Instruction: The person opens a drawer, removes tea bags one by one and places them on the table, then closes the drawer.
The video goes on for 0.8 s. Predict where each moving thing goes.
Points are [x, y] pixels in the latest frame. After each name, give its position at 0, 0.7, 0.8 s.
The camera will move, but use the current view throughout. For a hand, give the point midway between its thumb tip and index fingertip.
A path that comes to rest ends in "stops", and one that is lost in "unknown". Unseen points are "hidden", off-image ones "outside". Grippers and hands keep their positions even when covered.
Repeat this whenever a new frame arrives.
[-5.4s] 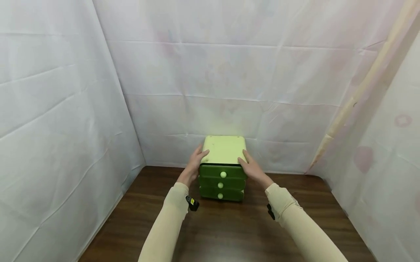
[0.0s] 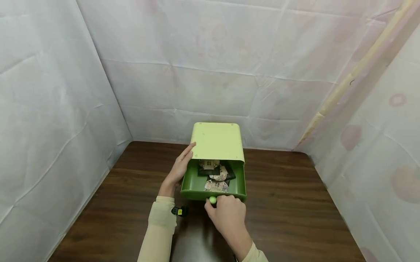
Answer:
right hand: [213, 208] [207, 210] [208, 199]

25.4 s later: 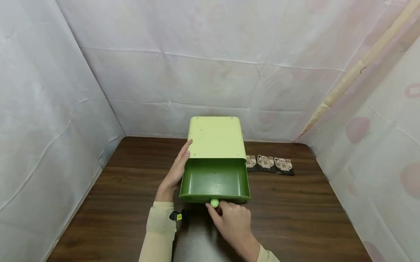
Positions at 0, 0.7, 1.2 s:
dark green drawer with round knob: [215, 181] [216, 173] [217, 167]
right hand: [213, 214] [216, 196] [215, 184]

